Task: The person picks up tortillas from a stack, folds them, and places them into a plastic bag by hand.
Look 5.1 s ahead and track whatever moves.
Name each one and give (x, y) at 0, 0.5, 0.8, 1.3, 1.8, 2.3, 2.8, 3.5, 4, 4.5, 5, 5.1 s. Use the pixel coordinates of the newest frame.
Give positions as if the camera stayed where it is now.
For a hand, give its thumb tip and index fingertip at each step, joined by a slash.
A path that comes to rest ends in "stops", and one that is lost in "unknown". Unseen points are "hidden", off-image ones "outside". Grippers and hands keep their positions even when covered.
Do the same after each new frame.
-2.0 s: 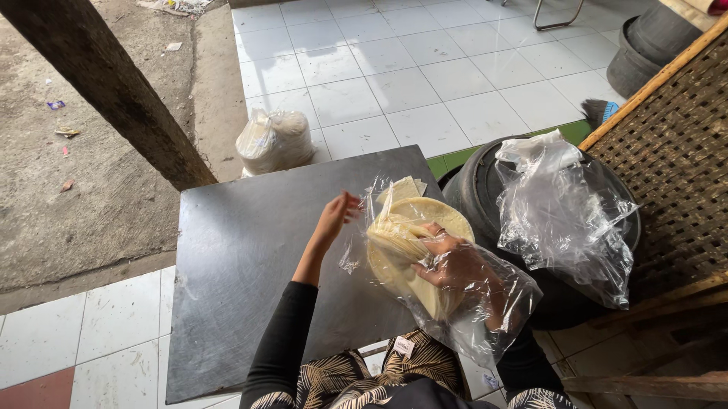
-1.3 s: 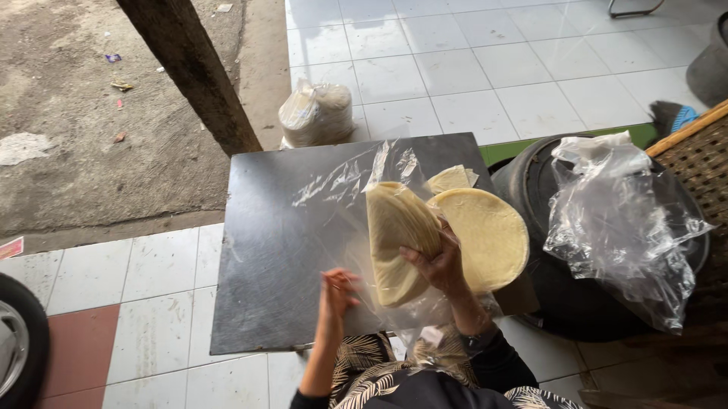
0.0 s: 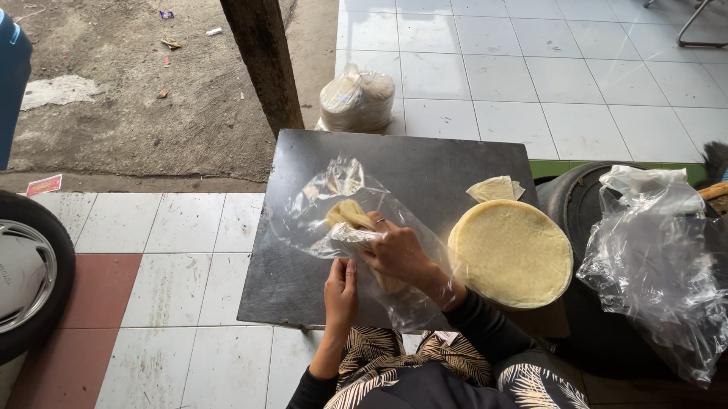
batch of round tortillas: (362, 236) (361, 243) (363, 241) (365, 241) (373, 236) (376, 239) (369, 239) (364, 186) (358, 174) (375, 172) (349, 214) (346, 216)
clear plastic bag: (364, 233) (358, 240) (361, 240) (359, 238) (369, 232) (371, 233) (364, 233) (380, 199) (387, 182) (412, 182) (360, 217) (358, 219)
left hand: (351, 264)/(355, 272) (337, 279)/(343, 289) (369, 286)/(348, 274) (369, 291)/(346, 287) (365, 295)/(350, 296) (386, 303)/(363, 290) (386, 285)/(391, 269) (418, 210)/(417, 174) (474, 163)/(475, 158) (307, 219)/(313, 204) (317, 239)/(292, 222) (315, 243)/(292, 224)
right hand: (360, 252)/(362, 230) (383, 228)/(378, 204) (394, 231)/(402, 204) (391, 243)/(404, 219) (404, 230)/(416, 209) (410, 231)/(416, 215) (400, 254)/(417, 229) (396, 185)/(395, 170) (394, 153)/(398, 138) (401, 154)/(397, 135) (385, 216)/(388, 201) (383, 227)/(386, 212)

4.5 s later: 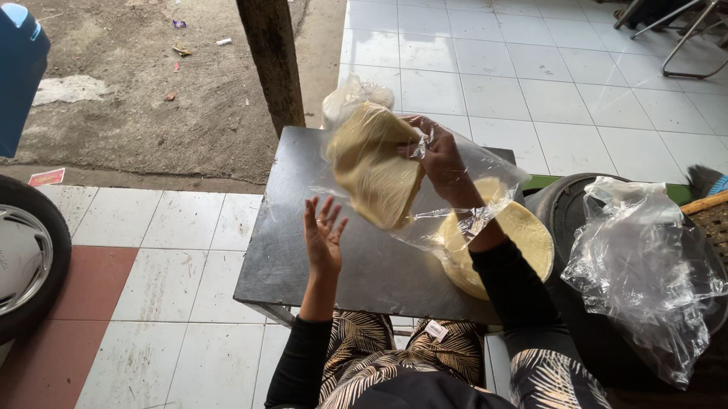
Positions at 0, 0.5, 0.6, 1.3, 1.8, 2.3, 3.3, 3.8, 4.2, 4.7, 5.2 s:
batch of round tortillas: (375, 165) (350, 208) (347, 209) (346, 211) (335, 210) (318, 200) (319, 213) (319, 213) (317, 216) (313, 215) (333, 222)
clear plastic bag: (409, 176) (360, 213) (359, 215) (356, 217) (345, 217) (331, 211) (330, 219) (324, 231) (319, 225) (312, 216) (330, 220)
left hand: (311, 208)/(317, 198) (318, 233)/(295, 217) (317, 237)/(296, 219) (374, 287)/(357, 273) (358, 282)/(361, 278) (355, 285)/(359, 281) (351, 279)/(359, 276) (293, 275)/(293, 275) (316, 269)/(316, 272) (299, 274)/(310, 267) (306, 272)/(301, 256)
right hand: (400, 149)/(397, 132) (383, 212)/(388, 198) (381, 222)/(385, 207) (342, 264)/(327, 239) (327, 247)/(308, 235) (302, 235)/(287, 221) (388, 234)/(383, 228) (363, 235)/(374, 224) (362, 235)/(356, 232) (377, 233)/(366, 232) (379, 233)/(374, 211)

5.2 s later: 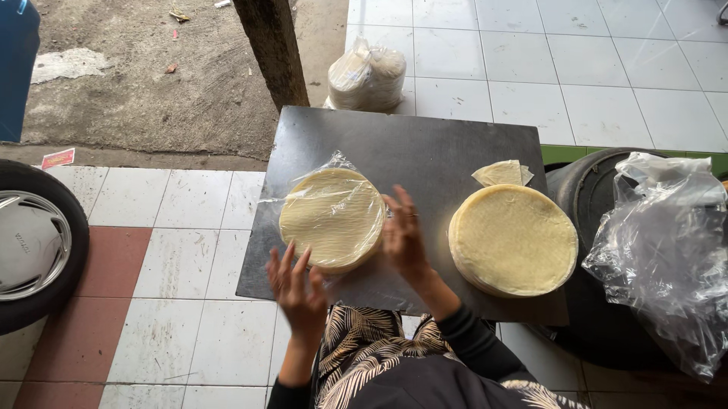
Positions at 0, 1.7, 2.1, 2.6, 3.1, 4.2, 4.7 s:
clear plastic bag: hidden (700, 243) (499, 185) (367, 209) (365, 200) stops
right hand: (391, 224)/(386, 201) (686, 230)/(681, 224) (450, 238)/(446, 231) (354, 230)/(346, 226) (447, 217)/(435, 193) (513, 214)/(500, 180) (481, 210)/(470, 190)

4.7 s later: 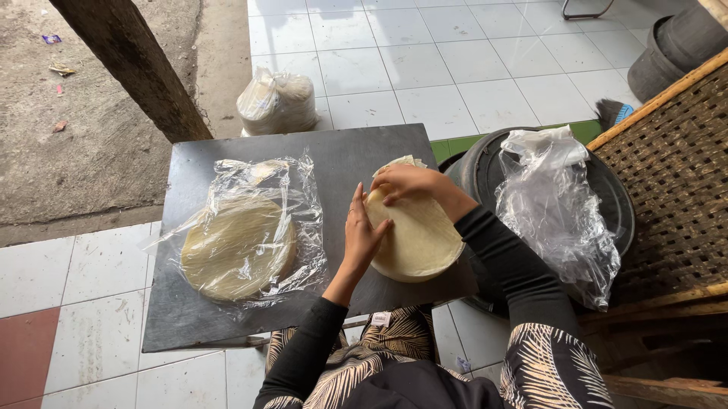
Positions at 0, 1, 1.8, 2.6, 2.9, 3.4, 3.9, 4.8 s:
clear plastic bag: (268, 222) (268, 222) (268, 222) (268, 222) (268, 222) (268, 222) (283, 213) (318, 212)
batch of round tortillas: (414, 227) (407, 207) (417, 223) (414, 227) (418, 229) (445, 231) (422, 263) (363, 239)
left hand: (391, 222)/(359, 185) (388, 224)/(394, 204) (387, 232)/(383, 225) (405, 233)/(386, 213) (406, 226)/(397, 205) (338, 290)/(328, 246) (312, 241)/(310, 238) (382, 251)/(385, 235)
right hand: (387, 205)/(375, 190) (421, 194)/(412, 186) (433, 205)/(437, 194) (434, 220)/(432, 205) (401, 251)/(426, 216) (455, 221)/(445, 204) (443, 259)/(420, 248) (395, 243)/(379, 239)

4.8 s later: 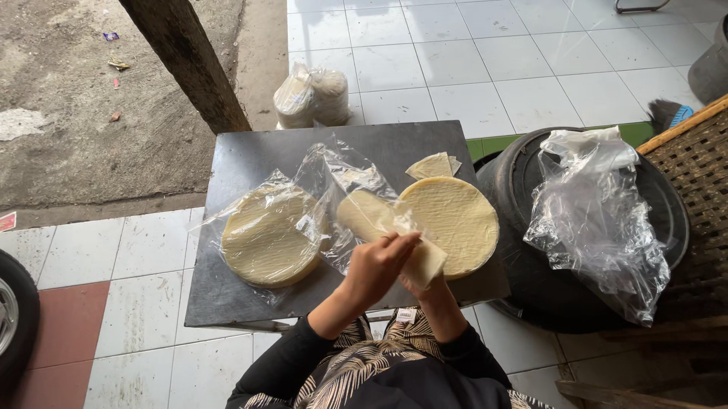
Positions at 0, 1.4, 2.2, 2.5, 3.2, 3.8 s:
clear plastic bag: (350, 204) (316, 217) (275, 236) (280, 232) (274, 229) (269, 232)
batch of round tortillas: (390, 235) (300, 211) (249, 226) (254, 228) (260, 222) (260, 220)
left hand: (411, 246)/(415, 231) (369, 290)/(371, 283) (306, 273)/(310, 266) (310, 275)/(318, 280) (305, 285)/(318, 292) (293, 289)/(304, 292)
right hand: (422, 241)/(406, 236) (314, 216)/(317, 201) (256, 233)/(255, 220) (271, 235)/(258, 219) (300, 210)/(289, 198) (249, 268)/(226, 236)

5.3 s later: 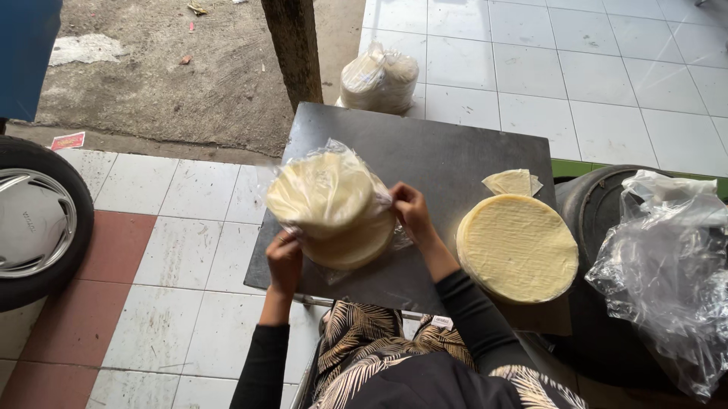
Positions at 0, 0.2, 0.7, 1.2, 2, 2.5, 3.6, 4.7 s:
clear plastic bag: (325, 191) (333, 205) (338, 218) (331, 217) stops
batch of round tortillas: (322, 191) (332, 206) (336, 218) stops
clear plastic bag: hidden hidden hidden hidden (656, 279) (708, 224) (391, 225) (390, 212)
left hand: (298, 237)/(303, 236) (309, 267)/(317, 266) (305, 292)/(308, 280) (352, 296)/(339, 298) (369, 291)/(363, 290) (397, 286)/(395, 280) (336, 205)/(327, 201) (478, 293)/(483, 276)
right hand: (389, 203)/(391, 199) (407, 223)/(405, 222) (403, 237)/(406, 235) (679, 283)/(681, 289) (633, 278)/(641, 282) (654, 224)/(652, 221) (432, 275)/(429, 263) (494, 268)/(498, 260)

